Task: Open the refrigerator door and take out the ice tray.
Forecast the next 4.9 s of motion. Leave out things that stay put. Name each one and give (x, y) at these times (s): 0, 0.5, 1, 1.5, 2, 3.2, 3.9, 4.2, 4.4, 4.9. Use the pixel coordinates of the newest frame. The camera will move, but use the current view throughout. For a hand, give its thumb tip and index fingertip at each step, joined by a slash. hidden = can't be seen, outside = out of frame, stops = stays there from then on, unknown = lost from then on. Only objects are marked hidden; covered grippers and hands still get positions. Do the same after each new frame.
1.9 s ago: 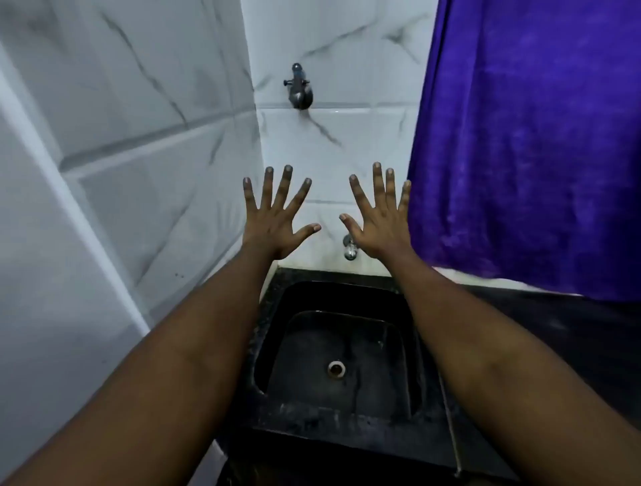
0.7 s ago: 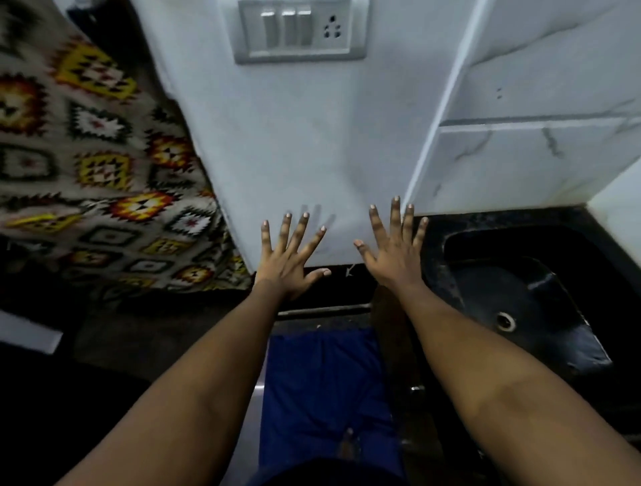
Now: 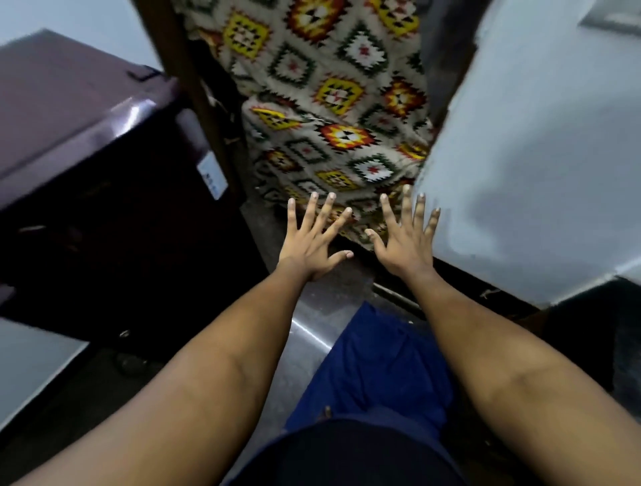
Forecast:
maroon refrigerator door: (135, 240) (135, 240) (135, 240) (135, 240) (124, 231) (158, 238) (173, 245) (181, 251) (198, 248) (251, 244)
left hand: (352, 250)/(344, 205) (242, 252)/(215, 213) (138, 307)/(103, 267) outside outside outside (4, 245)/(26, 200) (60, 238)/(88, 194) (97, 239)/(132, 197) (223, 212)/(248, 175)
right hand: (370, 233)/(387, 196) (254, 232)/(253, 193) (140, 285)/(129, 244) outside/(28, 279) outside/(8, 300) (40, 289)/(54, 317) (91, 319)/(100, 300) outside/(55, 278) (4, 342)/(87, 269) (218, 255)/(257, 210)

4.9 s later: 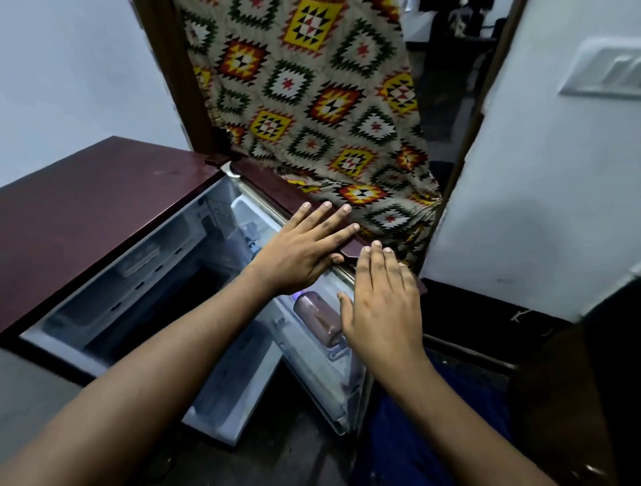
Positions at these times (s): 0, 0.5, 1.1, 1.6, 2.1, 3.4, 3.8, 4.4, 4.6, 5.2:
maroon refrigerator door: (311, 296) (340, 275) (344, 255) (339, 253) (339, 231) stops
white ice tray: (138, 258) (138, 258) (138, 258) (138, 258) (138, 258) (138, 258) (145, 262) (154, 268) (161, 278) (211, 308)
left hand: (341, 255)/(352, 224) (390, 210)/(390, 186) (401, 180)/(394, 160) (404, 188)/(393, 156) (337, 229)/(319, 192) (166, 275)/(125, 267) unknown
right hand: (343, 292)/(371, 249) (409, 230)/(420, 194) (419, 195)/(426, 161) (417, 192)/(422, 160) (352, 216)/(349, 186) (173, 255)/(169, 246) unknown

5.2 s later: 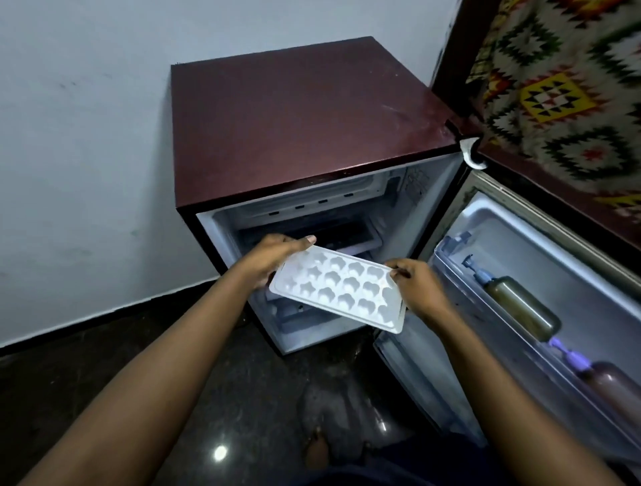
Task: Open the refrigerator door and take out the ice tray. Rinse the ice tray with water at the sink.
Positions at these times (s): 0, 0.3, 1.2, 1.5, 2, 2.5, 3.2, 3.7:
white ice tray: (339, 288) (387, 309) outside outside outside hidden hidden hidden
left hand: (316, 242)/(306, 254) (355, 283)/(363, 287) outside/(597, 469) outside outside unknown
right hand: (394, 272)/(381, 271) (450, 304)/(452, 297) outside outside outside unknown

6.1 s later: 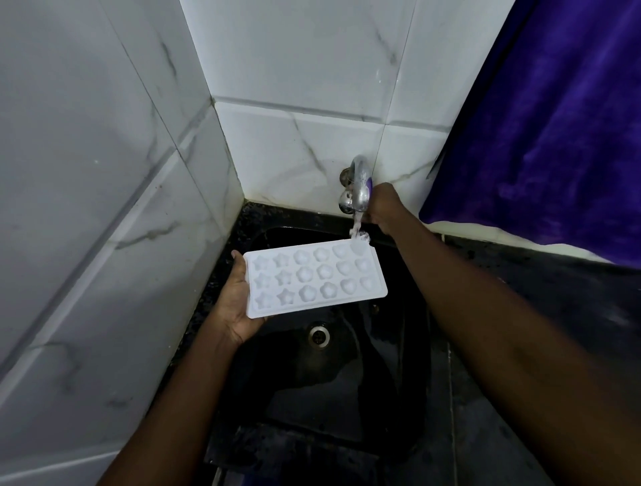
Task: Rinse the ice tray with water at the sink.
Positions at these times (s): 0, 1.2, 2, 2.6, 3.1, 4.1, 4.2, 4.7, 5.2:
white ice tray: (314, 277) (376, 252) (317, 258) (349, 261) (342, 261) (324, 311) (324, 317) (317, 330) (316, 330)
left hand: (237, 249)/(285, 256) (306, 225)/(344, 238) (248, 238)/(288, 245) (281, 238)/(321, 248) (275, 239)/(319, 248) (248, 278)/(295, 289) (247, 284)/(294, 294) (235, 301)/(284, 308) (232, 296)/(287, 305)
right hand: (361, 196)/(355, 202) (428, 232)/(426, 233) (367, 232)/(367, 235) (356, 202)/(356, 210) (331, 198)/(349, 192) (391, 279)/(385, 268) (392, 291)/(385, 282) (369, 319)/(363, 305) (361, 321)/(363, 306)

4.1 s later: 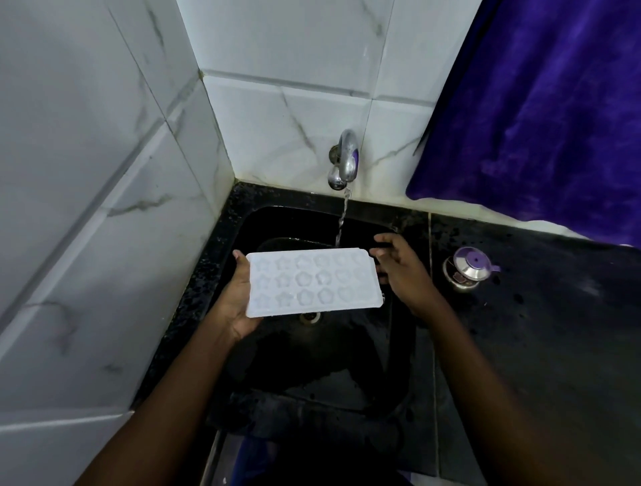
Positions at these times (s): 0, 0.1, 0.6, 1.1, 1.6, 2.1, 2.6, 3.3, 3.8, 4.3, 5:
white ice tray: (314, 282) (314, 287) (307, 300) (305, 299) (309, 300) (311, 306) (309, 301) (314, 298) stops
left hand: (239, 249)/(286, 261) (238, 255)/(285, 266) (227, 271)/(275, 280) (223, 265)/(277, 275) (227, 267)/(277, 276) (230, 273)/(283, 282) (227, 269)/(276, 277) (232, 265)/(281, 275) stops
right hand: (377, 250)/(371, 239) (379, 261)/(372, 252) (356, 285)/(351, 274) (348, 286)/(351, 275) (352, 283)/(355, 280) (358, 284)/(358, 281) (352, 284)/(354, 283) (335, 290)/(338, 279) (333, 289)/(338, 280) (338, 282)/(343, 282) (331, 285)/(340, 287)

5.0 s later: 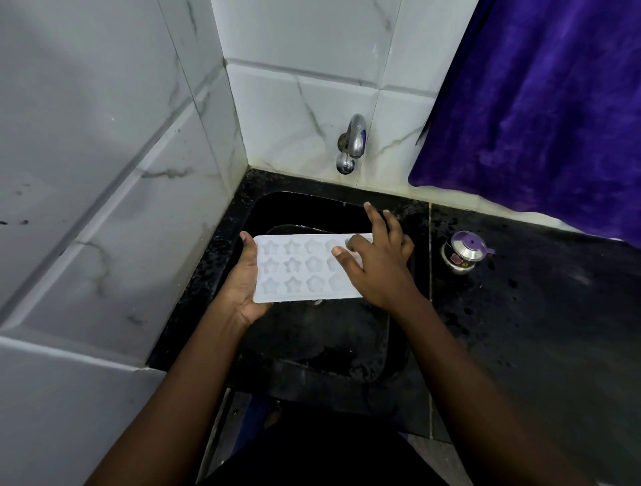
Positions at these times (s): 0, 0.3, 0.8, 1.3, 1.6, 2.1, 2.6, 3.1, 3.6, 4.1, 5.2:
white ice tray: (322, 267) (326, 270) (322, 271) (325, 272) (325, 276) (322, 278) (320, 280) (322, 283) (316, 281) stops
left hand: (246, 232)/(294, 244) (249, 235)/(300, 249) (242, 234)/(290, 247) (247, 236)/(298, 249) (245, 238)/(295, 252) (241, 245)/(290, 257) (241, 245)/(291, 257) (242, 248)/(293, 261) (238, 244)/(290, 257) (234, 240)/(287, 254) (231, 243)/(286, 256)
right hand: (338, 247)/(346, 254) (326, 255)/(330, 253) (325, 256)/(328, 255) (330, 254)/(333, 254) (327, 258)/(332, 262) (319, 268)/(324, 259) (323, 266)/(328, 263) (298, 273)/(307, 268) (299, 272)/(303, 263) (291, 272)/(298, 260) (291, 274)/(297, 262)

